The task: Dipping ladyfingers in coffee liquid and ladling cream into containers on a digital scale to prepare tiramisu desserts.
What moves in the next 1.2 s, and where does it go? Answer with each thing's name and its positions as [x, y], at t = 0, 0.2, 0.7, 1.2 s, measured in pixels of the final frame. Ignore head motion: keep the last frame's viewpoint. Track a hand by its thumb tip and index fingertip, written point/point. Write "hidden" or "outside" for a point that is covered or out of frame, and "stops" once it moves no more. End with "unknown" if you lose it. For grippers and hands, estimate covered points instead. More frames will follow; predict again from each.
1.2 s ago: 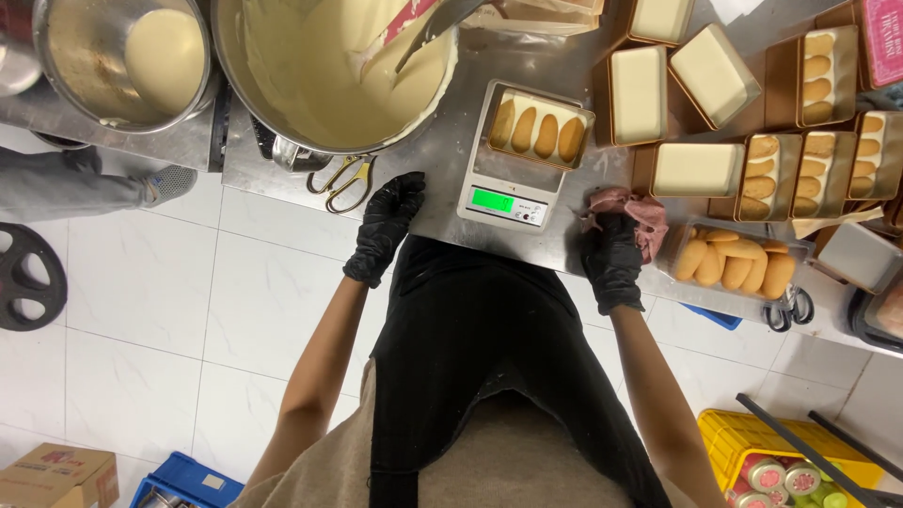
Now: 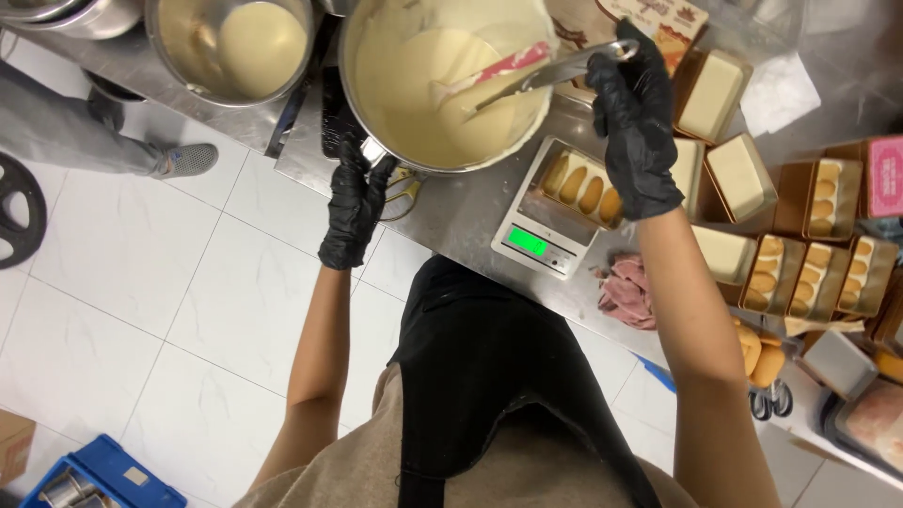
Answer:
steel ladle: [536, 79] [509, 98] [512, 118] [518, 131]
right hand: [592, 88]/[613, 43] [535, 78]/[533, 62] [525, 121]/[509, 104] [595, 160]/[584, 131]

